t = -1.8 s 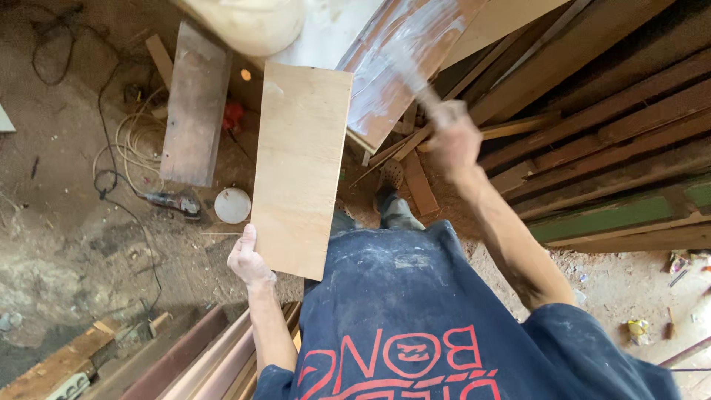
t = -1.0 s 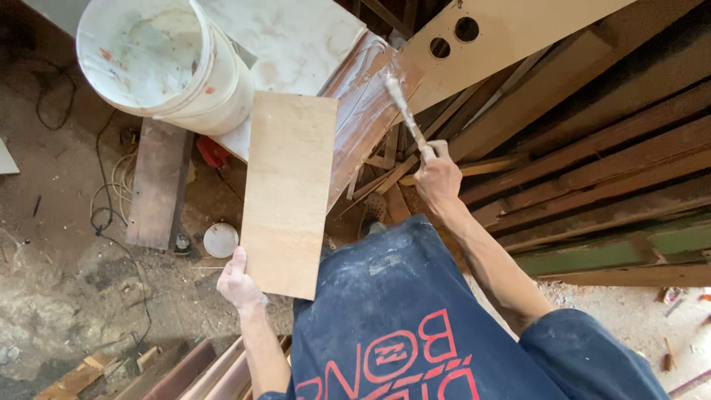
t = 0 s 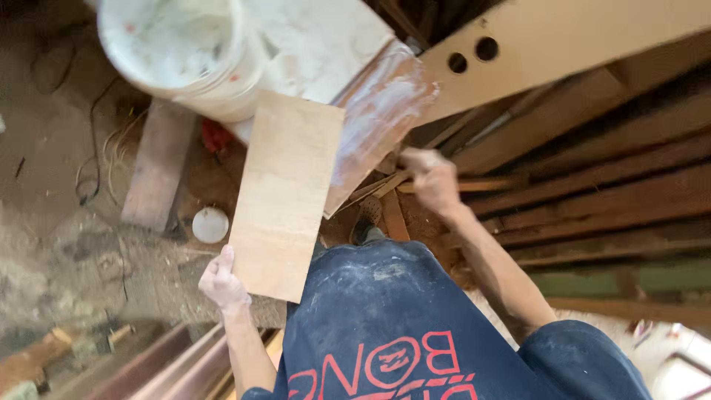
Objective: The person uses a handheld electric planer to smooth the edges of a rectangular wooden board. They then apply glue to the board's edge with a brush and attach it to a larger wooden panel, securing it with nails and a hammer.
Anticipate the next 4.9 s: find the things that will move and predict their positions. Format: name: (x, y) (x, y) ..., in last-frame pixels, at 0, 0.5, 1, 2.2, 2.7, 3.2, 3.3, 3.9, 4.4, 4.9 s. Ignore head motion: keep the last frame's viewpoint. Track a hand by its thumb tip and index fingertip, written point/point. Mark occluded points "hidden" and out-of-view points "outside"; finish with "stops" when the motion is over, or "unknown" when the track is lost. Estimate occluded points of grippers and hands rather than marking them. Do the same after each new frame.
rectangular wooden board: (284, 194) (289, 200) (277, 212) (261, 201) (258, 205) (266, 209) (272, 208) (273, 200) (260, 216) (221, 236)
wooden glue spreader stick: (398, 156) hidden hidden (377, 155) (384, 146) (409, 128) (414, 97) (406, 97) (417, 91) (324, 190)
left hand: (227, 247)/(235, 251) (226, 255)/(230, 261) (216, 274)/(223, 276) (207, 262)/(218, 259) (195, 267)/(207, 264) (205, 267)/(217, 263) (210, 264)/(222, 260) (223, 258)/(232, 251) (200, 272)/(207, 273) (177, 298)/(188, 293)
right hand: (414, 154)/(407, 142) (228, 4)/(231, 4) (396, 49)/(393, 56) (411, 193)/(399, 181) (399, 193)/(390, 182) (416, 169)/(414, 157) (426, 144)/(424, 132) (426, 136)/(420, 123) (427, 131)/(425, 121) (352, 223)/(341, 211)

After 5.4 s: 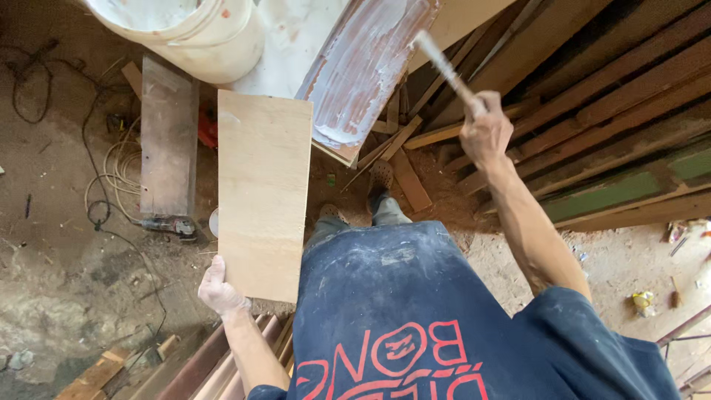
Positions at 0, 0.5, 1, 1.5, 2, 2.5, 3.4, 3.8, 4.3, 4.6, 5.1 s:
rectangular wooden board: (262, 194) (270, 159) (359, 48) (377, 60) (364, 59) (362, 55) (355, 38) (355, 38) (355, 38) (355, 38) hidden
wooden glue spreader stick: (447, 71) (393, 99) (495, 30) outside outside outside outside stops
white plastic glue bucket: (183, 33) (183, 33) (183, 33) (183, 33) (183, 33) (183, 33) (183, 33) (183, 33) (183, 33) outside (14, 44)
left hand: (217, 259)/(226, 256) (235, 237)/(227, 236) (330, 138)/(329, 144) (374, 145)/(373, 142) (362, 154)/(328, 148) (362, 155)/(331, 145) (340, 157)/(315, 153) (319, 154)/(302, 148) (209, 187)/(199, 186) (196, 223)/(191, 225) (117, 269)/(118, 267)
right hand: (464, 106)/(469, 103) (419, 147)/(413, 135) (487, 72)/(485, 72) (434, 16)/(440, 17) (424, 33)/(436, 28) (417, 36)/(424, 32) unknown

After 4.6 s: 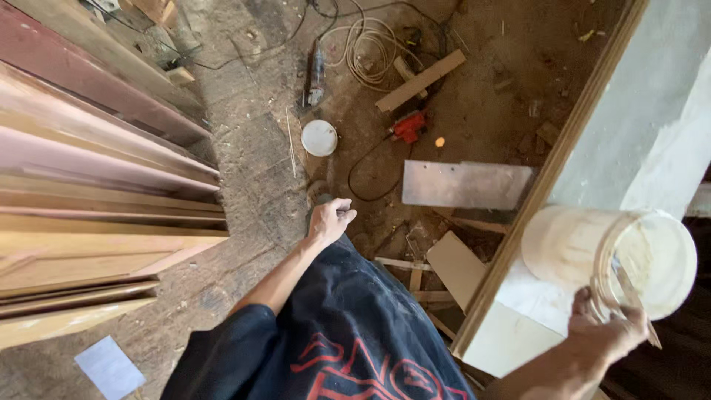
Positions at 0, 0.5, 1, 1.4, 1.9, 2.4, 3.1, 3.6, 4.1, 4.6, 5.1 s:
white plastic glue bucket: (611, 258) (546, 199) (440, 11) outside outside outside stops
left hand: (355, 210)/(350, 198) (307, 130)/(305, 123) (293, 39)/(284, 50) outside outside outside outside outside outside outside outside
right hand: (639, 299)/(625, 302) (576, 258)/(569, 266) (457, 43)/(463, 44) outside outside outside outside outside outside outside outside

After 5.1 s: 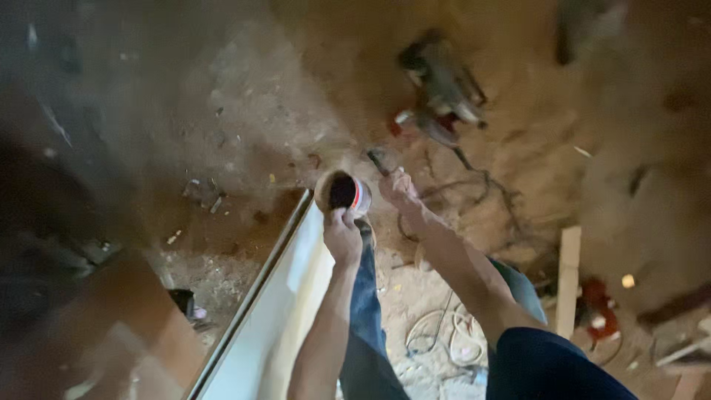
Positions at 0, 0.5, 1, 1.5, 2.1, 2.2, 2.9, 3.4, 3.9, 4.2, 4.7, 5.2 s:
red and white can of nails: (342, 194) outside outside outside outside outside outside outside outside outside outside outside
claw hammer: (384, 167) (466, 330) outside outside outside outside outside outside outside outside outside outside
left hand: (348, 205)/(343, 203) (388, 375)/(392, 369) outside outside outside outside outside outside outside outside outside outside
right hand: (374, 177)/(383, 168) (439, 347)/(457, 320) outside outside outside outside outside outside outside outside outside outside

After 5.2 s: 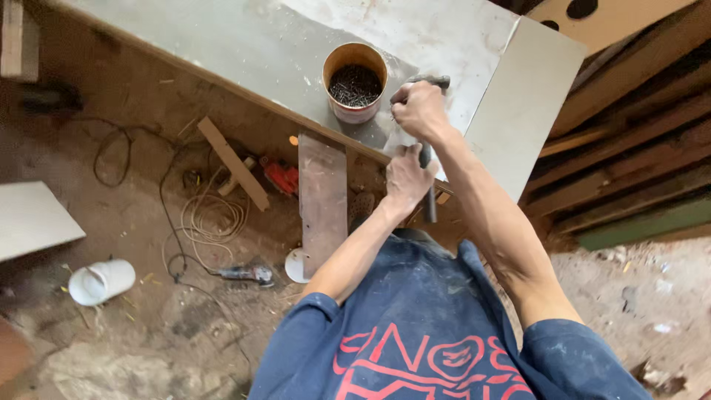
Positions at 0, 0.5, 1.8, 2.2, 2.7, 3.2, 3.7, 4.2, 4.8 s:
claw hammer: (427, 139) (427, 151) (476, 149) (621, 57) (604, 4) outside (598, 0) (611, 40) (579, 198)
left hand: (428, 162)/(417, 150) (408, 158)/(402, 146) (425, 140)/(421, 144) (473, 136)/(471, 132) (470, 130)/(467, 118) (469, 124)/(467, 113) (474, 121)/(471, 109) (475, 115)/(472, 106) (484, 154)/(477, 156)
right hand: (399, 106)/(393, 102) (406, 120)/(408, 115) (461, 171)/(461, 170) (601, 69)/(599, 52) (594, 1)/outside outside outside (605, 31)/(595, 16) (565, 214)/(579, 195)

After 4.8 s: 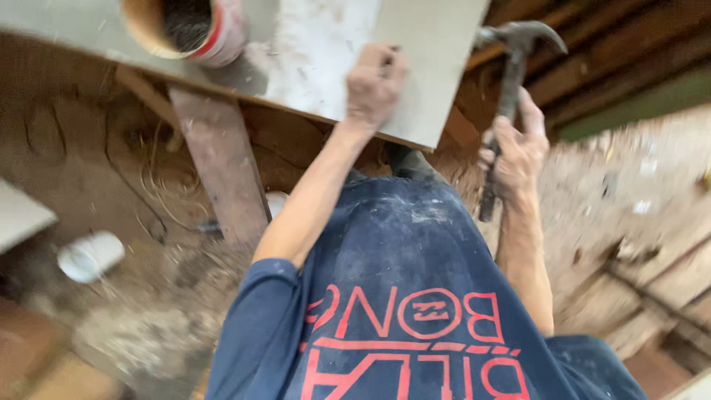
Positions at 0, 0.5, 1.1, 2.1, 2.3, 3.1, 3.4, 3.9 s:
claw hammer: (508, 98) (459, 156) outside outside outside outside outside (466, 108)
left hand: (399, 56)/(393, 60) (371, 100)/(364, 95) (431, 14)/(433, 0) outside outside outside outside (430, 108)/(427, 106)
right hand: (500, 118)/(520, 89) (438, 171)/(470, 147) outside outside outside outside outside (426, 128)/(453, 120)

